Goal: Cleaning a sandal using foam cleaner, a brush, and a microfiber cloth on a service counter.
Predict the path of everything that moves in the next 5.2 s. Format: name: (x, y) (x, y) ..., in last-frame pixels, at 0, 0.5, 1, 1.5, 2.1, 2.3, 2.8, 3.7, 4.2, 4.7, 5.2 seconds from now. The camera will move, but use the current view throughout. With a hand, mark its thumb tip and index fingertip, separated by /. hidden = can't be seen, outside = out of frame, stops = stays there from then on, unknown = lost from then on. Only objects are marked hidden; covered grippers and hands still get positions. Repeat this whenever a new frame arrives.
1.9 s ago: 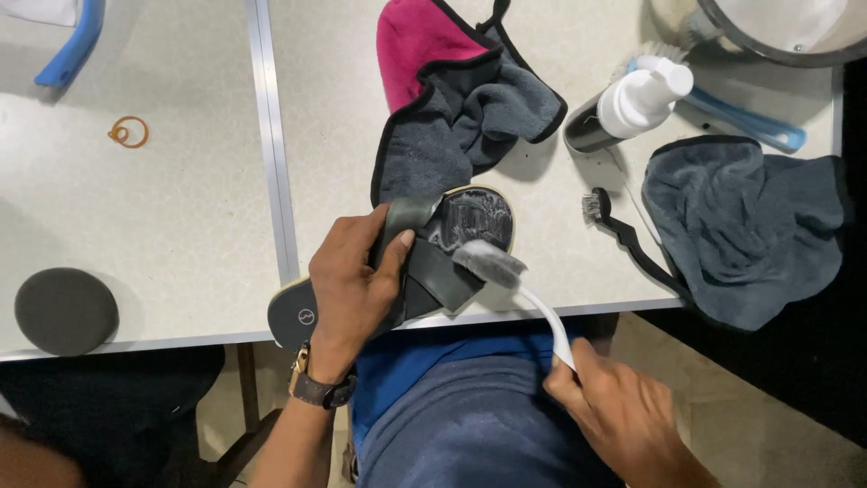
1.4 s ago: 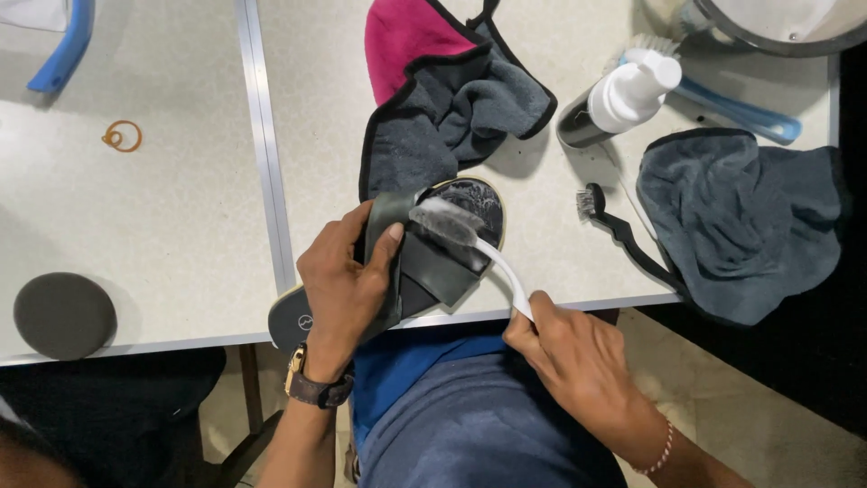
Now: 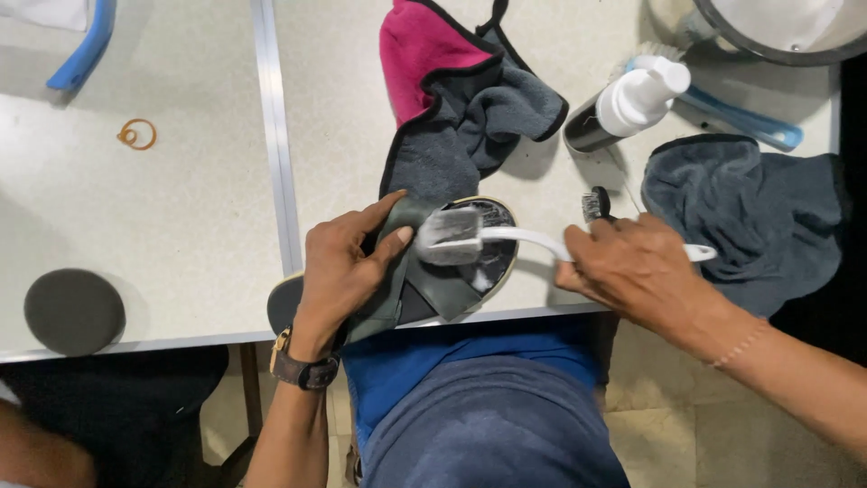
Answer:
black sandal with grey-green cross straps: (396, 268) (398, 269) (403, 275) (403, 275) (410, 274) (406, 278) (410, 264) (395, 259) (402, 255) (399, 250) (442, 263)
white long-handled brush with grey bristles: (558, 248) (569, 248) (589, 268) (602, 299) (566, 268) (605, 300) (584, 295) (572, 376) (550, 315) (448, 257) (515, 281)
left hand: (406, 234)/(404, 195) (407, 235)/(402, 200) (409, 241)/(393, 209) (408, 241)/(391, 213) (412, 241)/(395, 213) (409, 241)/(389, 211) (331, 322)/(355, 246) (359, 267)/(318, 208) (296, 241)/(263, 201) (273, 218)/(268, 190) (349, 265)/(340, 225)
right hand: (566, 255)/(602, 256) (568, 257)/(607, 260) (593, 281)/(644, 318) (590, 311)/(638, 350) (561, 273)/(610, 314) (600, 304)/(637, 351) (583, 319)/(610, 352) (590, 418)/(566, 373) (556, 349)/(527, 298) (458, 277)/(443, 260) (500, 302)/(479, 263)

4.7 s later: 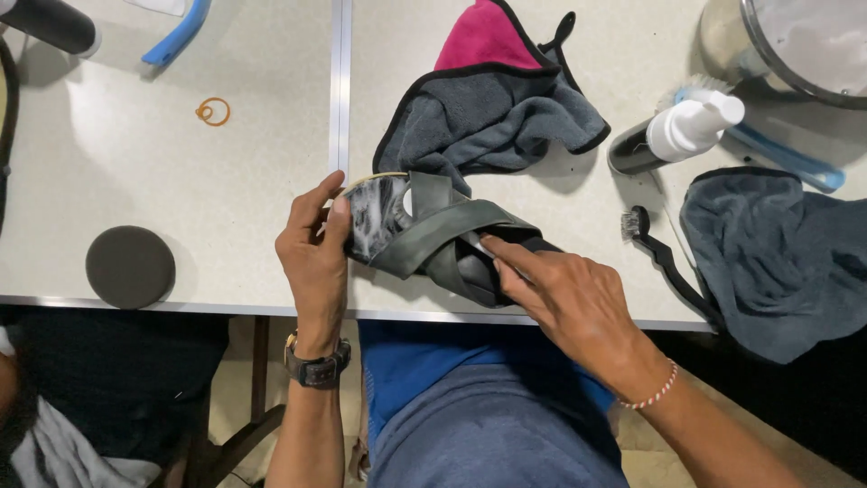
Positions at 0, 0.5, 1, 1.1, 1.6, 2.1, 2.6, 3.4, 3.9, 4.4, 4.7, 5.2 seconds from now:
black sandal with grey-green cross straps: (447, 241) (486, 258) (490, 264) (491, 266) (489, 266) (488, 265) (492, 266) (490, 264) (507, 268) stops
white long-handled brush with grey bristles: (494, 252) (555, 283) (589, 302) (555, 287) (558, 274) (557, 277) (601, 328) (541, 280) (615, 313) (602, 295) (610, 306) (595, 295)
left hand: (339, 197)/(335, 172) (399, 250)/(396, 212) (395, 247)/(409, 216) (394, 248)/(410, 218) (393, 247)/(415, 218) (377, 259)/(411, 216) (378, 250)/(406, 215) (378, 251)/(404, 214) (427, 245)/(477, 206) (435, 222)/(467, 200) stops
right hand: (503, 270)/(487, 256) (538, 301)/(521, 263) (542, 303)/(536, 269) (526, 287)/(524, 260) (530, 272)/(573, 296) (534, 286)/(595, 300) (549, 326)/(600, 330) (513, 281)/(562, 297) (608, 339)/(567, 289) (580, 317)/(566, 271) (579, 324)/(571, 280) (563, 313)/(557, 273)

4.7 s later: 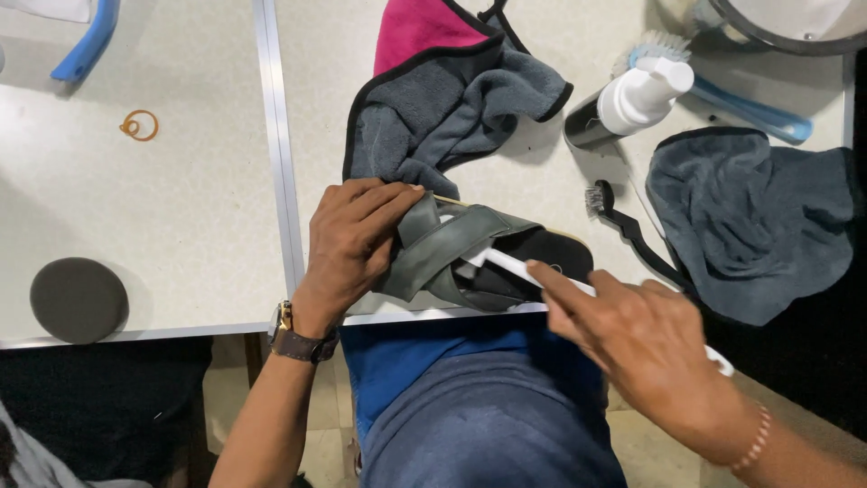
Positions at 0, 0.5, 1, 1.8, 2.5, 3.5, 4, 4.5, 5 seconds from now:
black sandal with grey-green cross straps: (469, 252) (473, 253) (463, 255) (469, 258) (471, 259) (469, 257) (472, 240) (473, 239) (474, 233)
white long-handled brush with grey bristles: (580, 289) (560, 282) (616, 306) (587, 306) (580, 302) (569, 298) stops
pink and grey microfiber cloth: (447, 95) (447, 95) (455, 88) (351, 163) (350, 169) (328, 177) (320, 187) (325, 176) (336, 203)
left hand: (387, 218)/(420, 191) (389, 216)/(422, 189) (412, 152)/(388, 92) (382, 266)/(391, 225) (383, 267)/(389, 237) (307, 211)/(312, 252) (346, 269)/(335, 217) (352, 271)/(371, 249) (344, 234)/(345, 186)
right hand: (551, 310)/(538, 265) (530, 303)/(516, 263) (637, 331)/(603, 298) (596, 321)/(575, 292) (580, 312)/(574, 281) (574, 311)/(573, 278) (575, 309)/(569, 284) (572, 314)/(570, 280) (569, 312)/(571, 271)

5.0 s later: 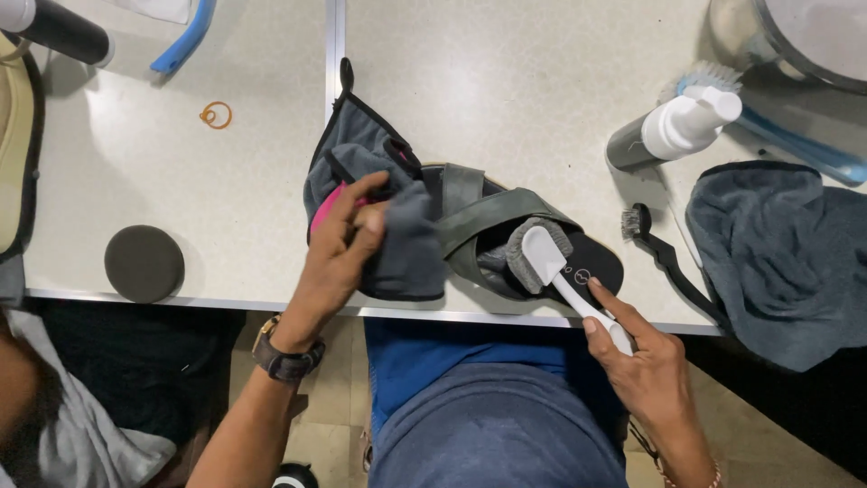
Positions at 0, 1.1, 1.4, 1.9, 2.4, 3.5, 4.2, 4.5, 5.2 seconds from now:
white long-handled brush with grey bristles: (588, 309) (581, 306) (581, 309) (582, 306) (580, 308) (585, 305) (593, 327) (567, 166) (508, 102)
pink and grey microfiber cloth: (375, 197) (379, 155) (382, 161) (382, 164) (383, 159) (391, 158) (300, 196) (286, 262) (374, 328)
left hand: (380, 222)/(385, 181) (478, 253)/(465, 178) (472, 245)/(448, 169) (433, 244)/(471, 195) (436, 179)/(422, 166) (446, 200)/(445, 148) (265, 183)/(267, 237) (206, 252)/(236, 299) (311, 331)/(346, 357)
right hand: (588, 326)/(594, 287) (581, 322)/(588, 285) (581, 325)/(589, 284) (581, 322)/(588, 283) (581, 323)/(585, 285) (587, 318)/(587, 285) (596, 342)/(594, 308) (590, 215)/(591, 178) (504, 188)/(509, 131)

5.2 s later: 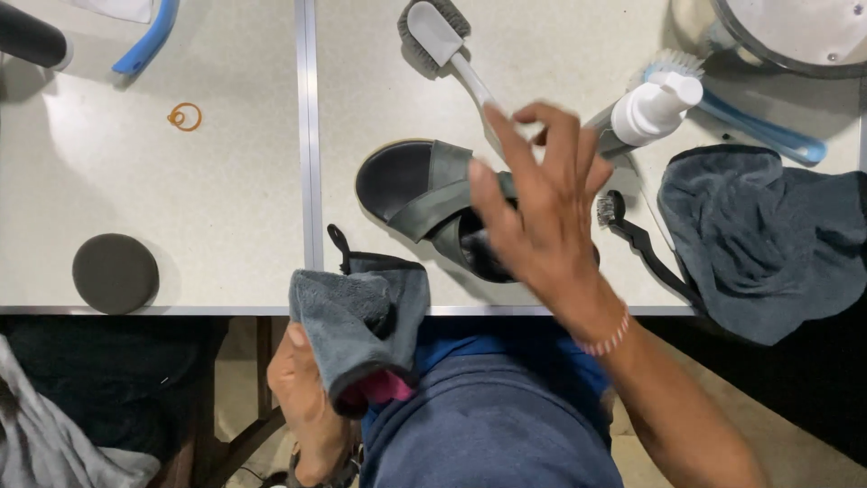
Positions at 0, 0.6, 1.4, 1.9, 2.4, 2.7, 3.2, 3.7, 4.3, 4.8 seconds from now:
black sandal with grey-green cross straps: (471, 213) (471, 213) (467, 200) (471, 200) (465, 199) (462, 195) stops
pink and grey microfiber cloth: (359, 325) (673, 347) (542, 271) (559, 262) (549, 261) (550, 261) (546, 267) (537, 269) (536, 276) (548, 268)
left hand: (295, 332)/(332, 356) (446, 274)/(415, 215) (453, 212)/(429, 158) (448, 208)/(431, 162) (425, 201)/(427, 156) (424, 205)/(426, 160) (393, 183)/(413, 157) (389, 186)/(417, 153) (390, 185)/(420, 154) (388, 188)/(419, 161)
right hand: (481, 179)/(484, 123) (627, 332)/(697, 351) (496, 257)/(500, 209) (563, 287)/(553, 289) (494, 246)/(506, 249) (498, 247)/(495, 255) (484, 234)/(477, 245) (468, 262)/(487, 262) (476, 257)/(483, 252) (509, 232)/(504, 246)

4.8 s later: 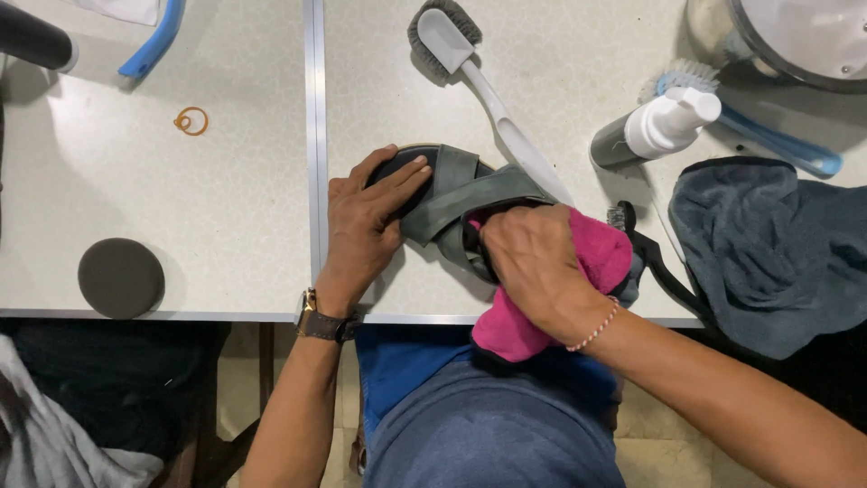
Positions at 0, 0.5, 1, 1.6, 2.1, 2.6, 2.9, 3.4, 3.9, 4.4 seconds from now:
black sandal with grey-green cross straps: (469, 206) (473, 210) (474, 213) (435, 207) (457, 205) (461, 210) (457, 205) (465, 213) (474, 214) (464, 218)
pink and grey microfiber cloth: (558, 278) (560, 283) (549, 287) (524, 236) (514, 222) (541, 236) (519, 220) (542, 235) (536, 239) (530, 244)
left hand: (398, 197)/(430, 171) (397, 200)/(432, 171) (403, 203)/(426, 166) (467, 235)/(454, 205) (469, 237)/(457, 205) (464, 236)/(456, 202) (468, 236)/(459, 202) (466, 237)/(458, 202) (469, 237)/(461, 203) (462, 237)/(455, 200)
right hand: (519, 241)/(513, 254) (507, 239)/(506, 255) (531, 254)/(545, 280) (470, 186)/(481, 191) (493, 144)/(491, 138) (504, 193)/(518, 199) (466, 151)/(479, 161) (496, 201)/(495, 189) (517, 165)/(508, 164) (490, 199)/(501, 202)

